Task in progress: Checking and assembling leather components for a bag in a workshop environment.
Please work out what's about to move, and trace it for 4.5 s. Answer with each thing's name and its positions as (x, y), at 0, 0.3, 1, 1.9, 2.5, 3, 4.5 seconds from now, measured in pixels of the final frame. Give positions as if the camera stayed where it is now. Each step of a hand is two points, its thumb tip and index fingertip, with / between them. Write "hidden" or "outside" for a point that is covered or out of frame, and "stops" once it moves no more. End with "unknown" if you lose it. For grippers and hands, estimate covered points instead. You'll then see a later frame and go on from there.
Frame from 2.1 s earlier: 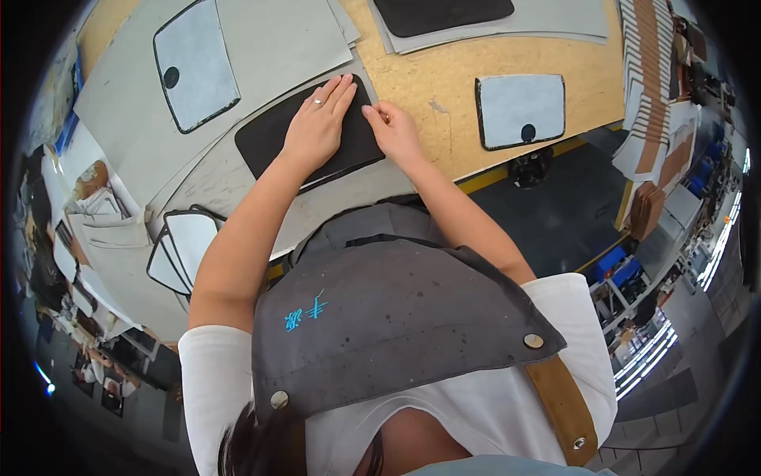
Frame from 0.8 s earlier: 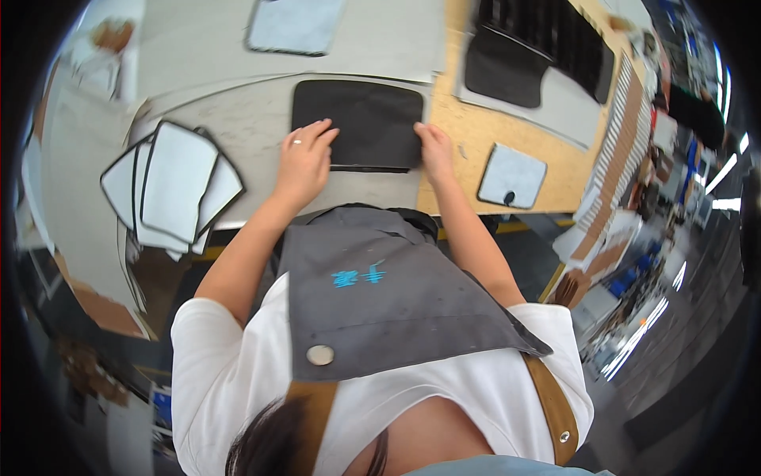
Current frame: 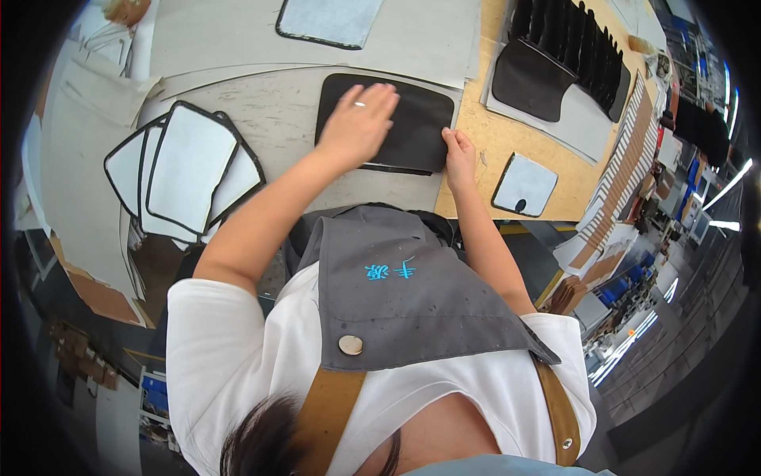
black leather panel with white inner backing: (385, 124) (381, 127) (436, 126) (541, 154) (513, 183) (404, 109) (426, 141)
left hand: (386, 124)/(393, 98) (397, 119)/(408, 92) (453, 83)/(475, 58) (514, 148)/(546, 149) (514, 152)/(527, 147) (320, 95)/(325, 95) (408, 147)/(415, 138)
right hand: (444, 129)/(440, 138) (441, 130)/(437, 142) (477, 127)/(480, 130) (544, 160)/(557, 164) (534, 169)/(541, 169) (439, 127)/(438, 122) (457, 172)/(465, 168)

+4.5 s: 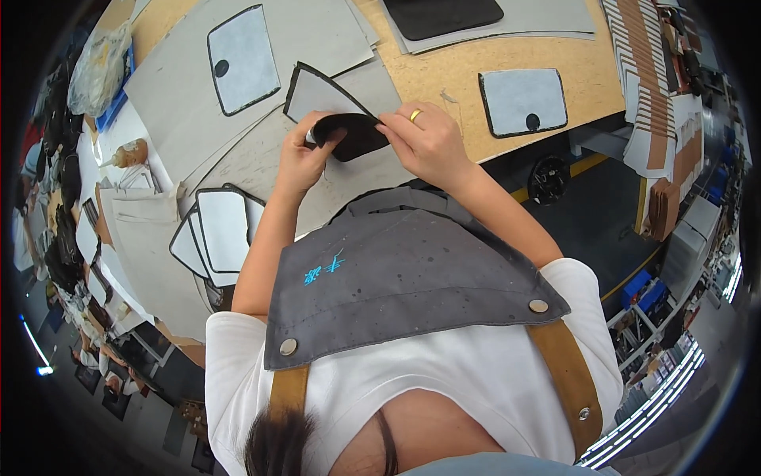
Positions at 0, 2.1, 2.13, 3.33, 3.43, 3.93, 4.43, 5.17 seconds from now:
black leather panel with white inner backing: (342, 120) (385, 140) (388, 142) (393, 168) stops
left hand: (342, 133)/(343, 123) (330, 151)/(333, 153) (333, 152)/(337, 154) (336, 169)/(355, 150) (337, 170)/(356, 152) (336, 174)/(347, 151) (309, 162)/(307, 145) (347, 163)/(339, 156)
right hand: (383, 128)/(385, 119) (377, 106)/(370, 101) (378, 111)/(373, 106) (390, 150)/(389, 144) (390, 150)/(388, 143) (390, 150)/(391, 145) (390, 148)/(389, 141) (384, 143)/(389, 139)

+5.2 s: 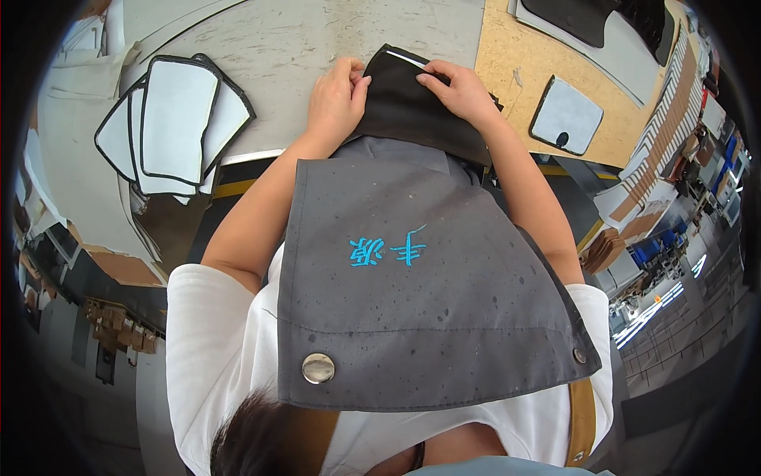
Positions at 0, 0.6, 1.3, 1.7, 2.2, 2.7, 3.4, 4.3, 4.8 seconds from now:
left hand: (368, 79)/(362, 67) (366, 80)/(374, 69) (366, 82)/(377, 65) (365, 81)/(377, 62) (352, 80)/(360, 60) (360, 86)/(372, 70) (366, 88)/(386, 64) (396, 106)/(413, 76) (399, 107)/(423, 78)
right hand: (420, 78)/(423, 75) (417, 77)/(425, 75) (416, 78)/(422, 74) (415, 78)/(421, 75) (414, 76)/(421, 73) (414, 78)/(423, 74) (428, 75)/(431, 76) (447, 94)/(461, 90) (463, 100)/(468, 98)

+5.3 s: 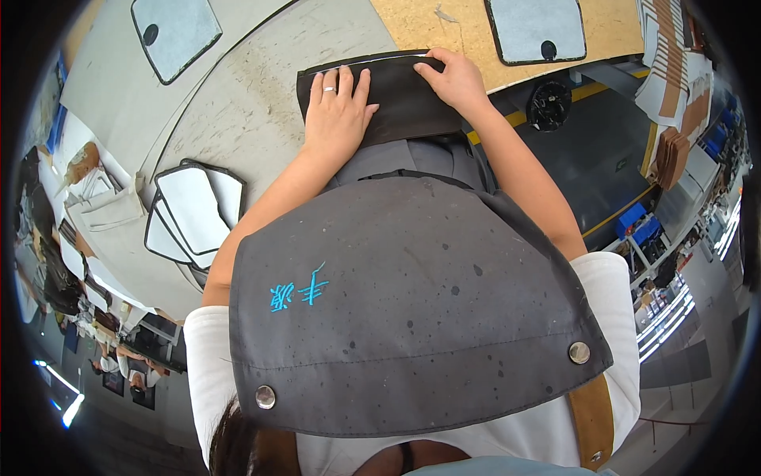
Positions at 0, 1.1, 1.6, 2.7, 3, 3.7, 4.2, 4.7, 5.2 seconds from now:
left hand: (370, 106)/(367, 70) (407, 98)/(418, 63) (406, 94)/(416, 64) (419, 92)/(422, 66) (416, 92)/(423, 65) (408, 87)/(418, 65) (345, 107)/(351, 73) (391, 102)/(405, 78) (405, 97)/(417, 71)
right hand: (416, 68)/(426, 61) (436, 67)/(438, 70) (434, 65)/(438, 71) (446, 62)/(456, 63) (444, 78)/(439, 58) (445, 83)/(427, 58) (429, 85)/(412, 56) (442, 87)/(429, 67) (471, 45)/(465, 38)

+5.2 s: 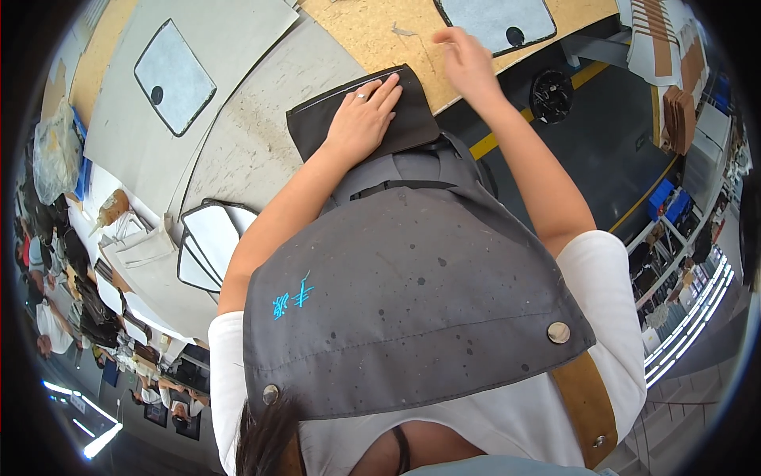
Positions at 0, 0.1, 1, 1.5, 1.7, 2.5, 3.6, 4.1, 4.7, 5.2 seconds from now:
black leather panel with white inner backing: (361, 115) (361, 116) (282, 127) (239, 161) (245, 160) (227, 177) (194, 159) (229, 194) (255, 207) (256, 218)
left hand: (391, 114)/(396, 88) (394, 110)/(399, 85) (258, 131)/(248, 107) (197, 175)/(186, 154) (197, 171)/(183, 148) (177, 178)/(160, 167) (176, 185)/(170, 174) (177, 198)/(170, 190) (184, 185)/(186, 173) (223, 198)/(210, 174)
right hand: (439, 51)/(433, 46) (449, 60)/(450, 62) (378, 30)/(359, 5) (273, 82)/(259, 65) (272, 79)/(267, 65) (239, 112)/(216, 105) (239, 94)/(224, 102) (237, 125)/(221, 117) (251, 158)/(237, 142) (252, 176)/(240, 161)

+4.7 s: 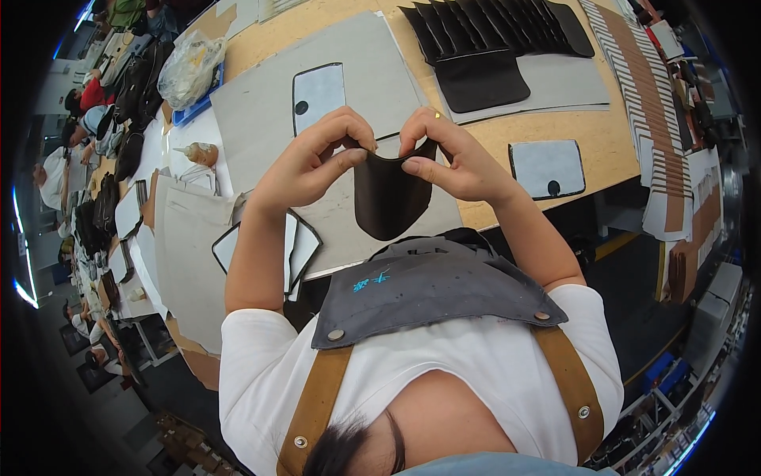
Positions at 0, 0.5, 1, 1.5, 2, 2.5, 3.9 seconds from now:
black leather panel with white inner backing: (391, 194) (389, 199) (381, 201) (373, 208) (380, 208) (391, 194) (364, 162)
left hand: (361, 156)/(369, 151) (384, 175)/(381, 161) (393, 185)/(391, 173) (383, 191)/(380, 179) (376, 196)/(367, 185) (367, 182)/(362, 171) (324, 156)/(323, 144)
right hand: (409, 168)/(408, 156) (403, 177)/(403, 165) (402, 179)/(405, 175) (398, 188)/(399, 177) (412, 197)/(414, 179) (420, 181)/(420, 170) (438, 174)/(436, 163)

